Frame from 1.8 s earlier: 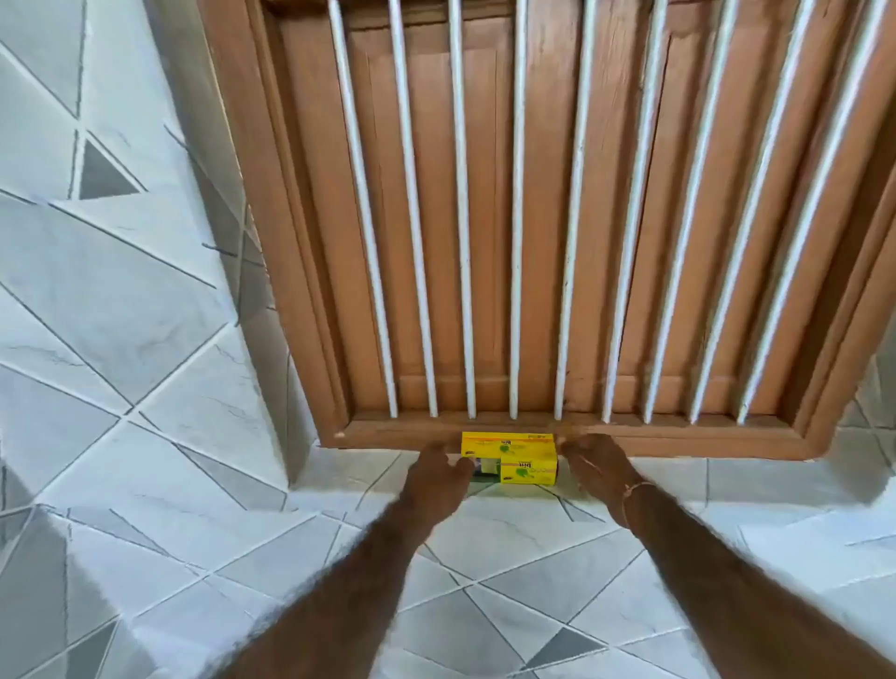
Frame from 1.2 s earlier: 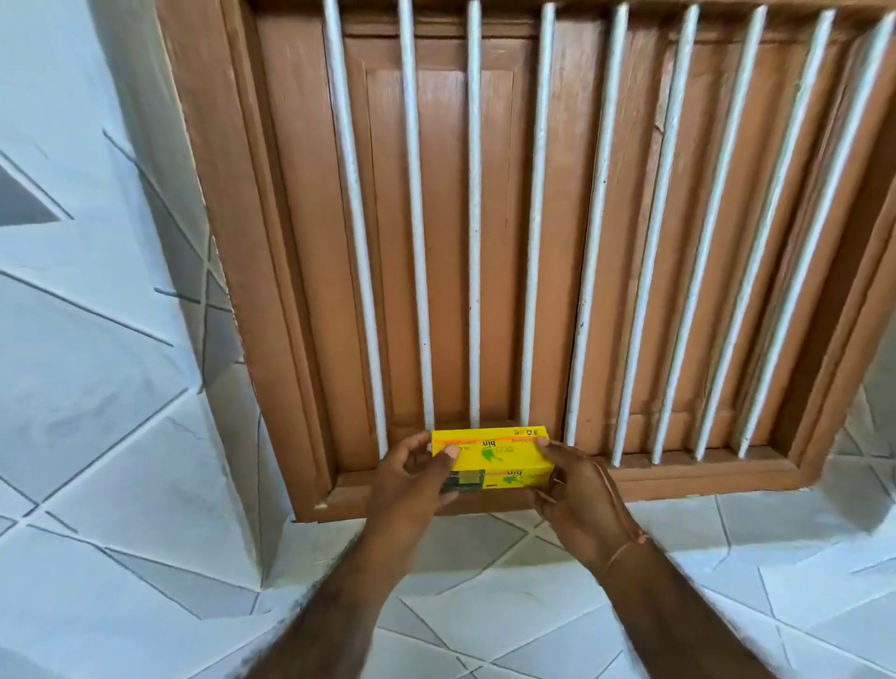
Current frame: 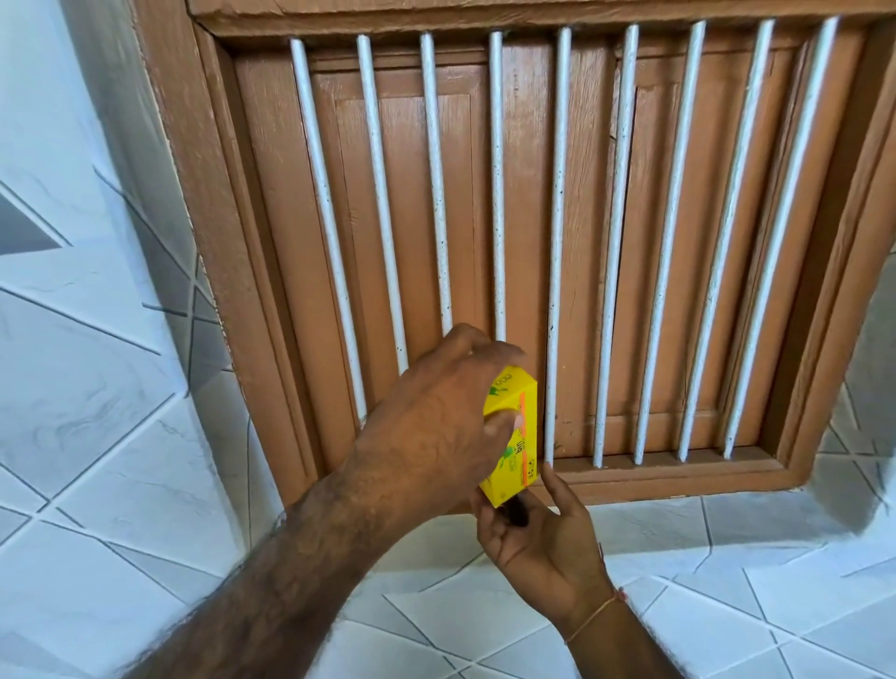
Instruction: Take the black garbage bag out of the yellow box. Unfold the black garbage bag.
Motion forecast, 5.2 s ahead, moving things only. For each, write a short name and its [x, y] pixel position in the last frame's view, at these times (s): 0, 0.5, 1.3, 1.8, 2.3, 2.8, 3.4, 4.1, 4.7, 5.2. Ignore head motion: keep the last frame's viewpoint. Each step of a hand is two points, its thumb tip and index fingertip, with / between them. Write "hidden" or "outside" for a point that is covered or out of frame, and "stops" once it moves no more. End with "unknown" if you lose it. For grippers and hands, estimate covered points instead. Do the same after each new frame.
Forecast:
yellow cardboard box: [511, 434] [413, 518] [406, 545] stops
roll of black garbage bags: [515, 510] [565, 478] [482, 488] [514, 494] [573, 548] [648, 670] outside outside outside outside
black garbage bag: hidden hidden hidden [435, 480] [403, 518] outside outside outside outside outside
left hand: [524, 403]/[534, 345] [377, 497]/[374, 490] [464, 458]/[478, 473] [392, 444]/[409, 437] [264, 462]/[283, 452] [166, 641]/[142, 578] outside outside/[303, 665] [503, 655]/outside [478, 628]/outside
right hand: [530, 462]/[486, 464] [588, 478]/[596, 465] [483, 485]/[474, 474] [480, 496]/[470, 473] [531, 538]/[514, 508] [611, 644]/[565, 620] outside outside [551, 621]/[499, 642] [520, 574]/[495, 611]

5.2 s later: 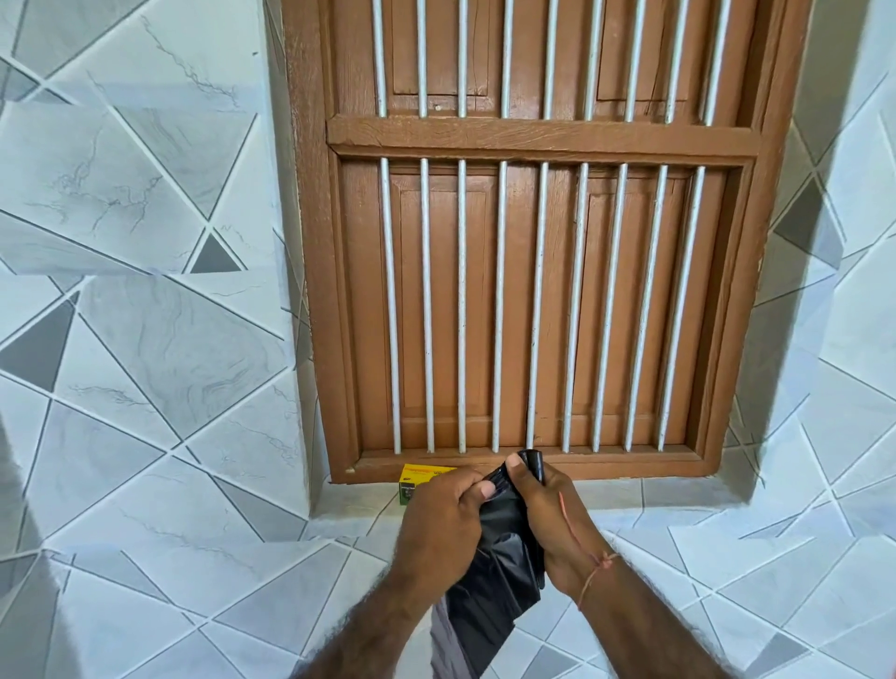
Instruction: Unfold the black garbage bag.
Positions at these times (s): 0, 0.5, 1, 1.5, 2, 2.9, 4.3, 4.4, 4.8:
yellow cardboard box: [420, 479] [420, 479] [420, 479] [418, 468] [465, 461] [471, 419] [436, 422] [439, 422] [443, 425]
roll of black garbage bags: [533, 515] [553, 506] [534, 500] [547, 448] [516, 424] hidden hidden hidden hidden
black garbage bag: [483, 588] [422, 572] [370, 612] [426, 544] [442, 516] [443, 472] [410, 498] stops
left hand: [486, 477]/[485, 504] [394, 481]/[405, 505] [434, 535]/[445, 497] [471, 479]/[486, 469] [472, 477]/[472, 438] [472, 444]/[463, 398] [421, 434]/[405, 427] stops
right hand: [508, 453]/[494, 477] [548, 451]/[543, 474] [546, 486]/[546, 477] [558, 440]/[571, 423] [526, 418]/[542, 400] [467, 430]/[473, 408] [481, 419]/[479, 409] stops

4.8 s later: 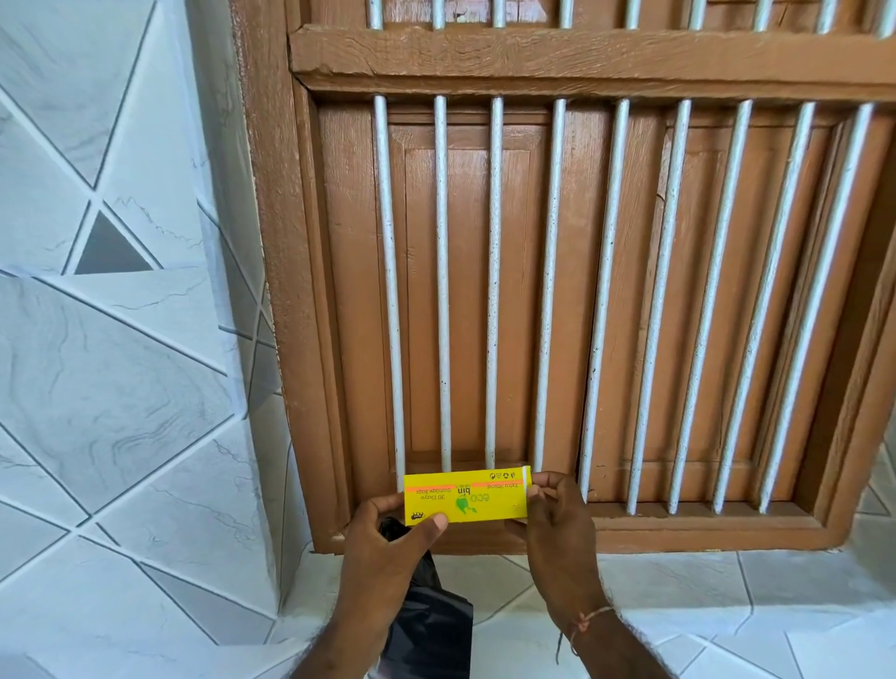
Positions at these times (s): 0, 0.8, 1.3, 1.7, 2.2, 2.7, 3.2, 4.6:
yellow cardboard box: [468, 496] [503, 563] [513, 570] stops
black garbage bag: [427, 620] outside [420, 644] outside hidden hidden hidden hidden
left hand: [444, 515]/[418, 500] [442, 570]/[442, 551] [423, 482]/[431, 461] [190, 389]/[207, 334] unknown
right hand: [532, 485]/[523, 475] [546, 546]/[556, 557] outside outside unknown

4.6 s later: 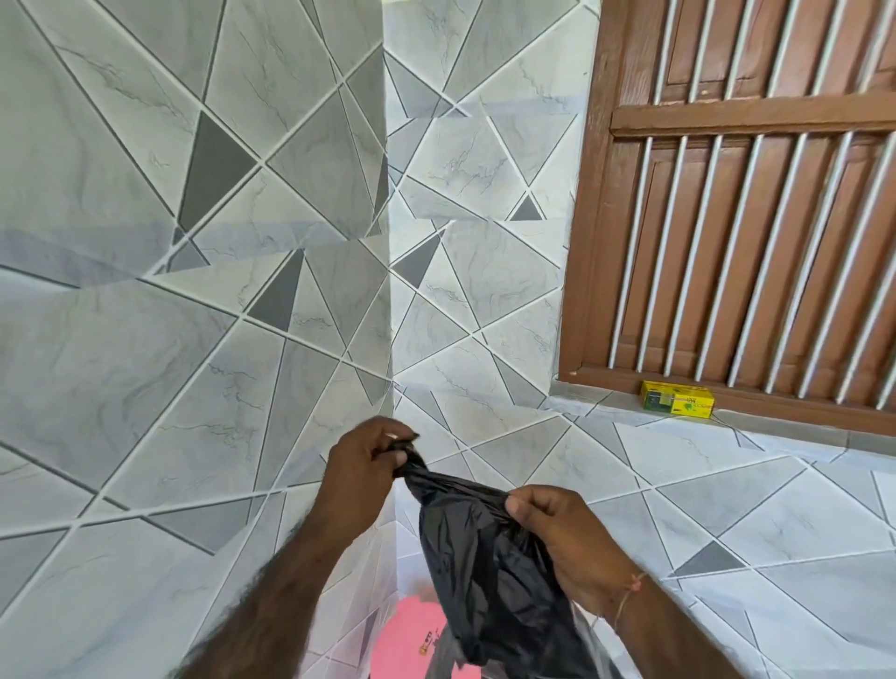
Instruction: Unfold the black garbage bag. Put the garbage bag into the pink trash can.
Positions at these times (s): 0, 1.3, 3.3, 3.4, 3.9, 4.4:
black garbage bag: [497, 581] [522, 527] [545, 542] [538, 540] [508, 541] [442, 540]
left hand: [399, 457]/[412, 439] [424, 505]/[437, 486] [446, 589]/[452, 557] [449, 587]/[454, 559] [424, 588]/[410, 550] [344, 525]/[352, 506]
right hand: [500, 506]/[498, 519] [643, 505]/[646, 494] [630, 551]/[621, 540] [620, 550]/[615, 547] [602, 505]/[593, 490] [520, 500]/[517, 488]

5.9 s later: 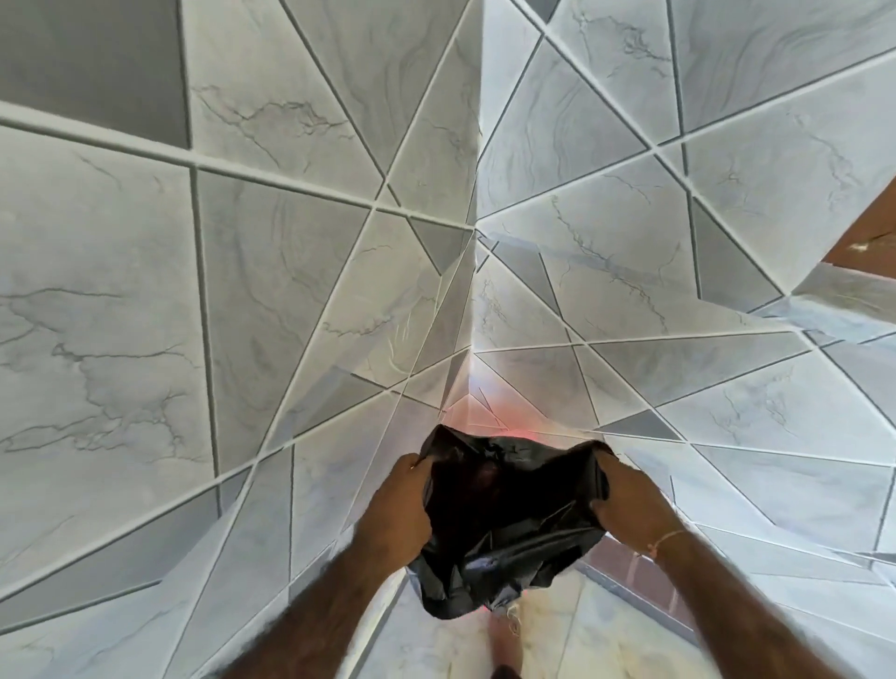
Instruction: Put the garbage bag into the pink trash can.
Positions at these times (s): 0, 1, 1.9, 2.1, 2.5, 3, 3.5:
black garbage bag: [507, 518] [499, 485] [491, 532] [493, 539] [497, 551] [493, 529] [490, 515]
left hand: [431, 499]/[432, 454] [456, 506]/[459, 474] [426, 570]/[421, 528] [431, 589]/[421, 541] [445, 609]/[421, 563] [438, 554]/[427, 514] [445, 504]/[441, 501]
right hand: [598, 500]/[590, 466] [540, 501]/[531, 483] [548, 557]/[548, 525] [554, 571]/[558, 532] [556, 591]/[565, 559] [549, 541]/[554, 507] [520, 480]/[526, 488]

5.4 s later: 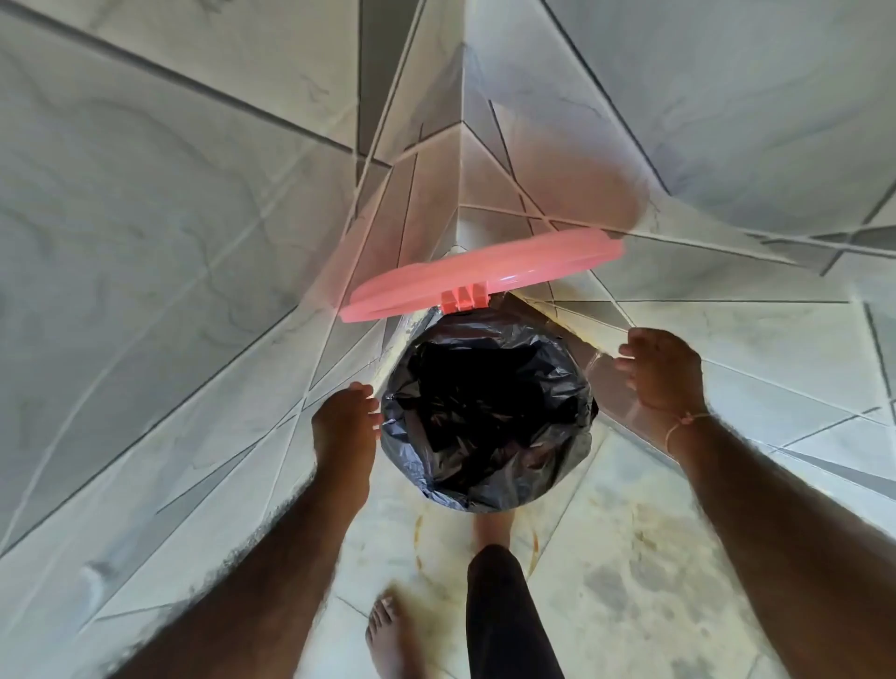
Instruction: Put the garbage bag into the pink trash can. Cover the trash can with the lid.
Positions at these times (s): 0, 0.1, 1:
pink trash can lid: [480, 274] [480, 274] [487, 411]
right hand: [631, 341]/[618, 338] [643, 289]/[619, 281] [555, 463]/[548, 408]

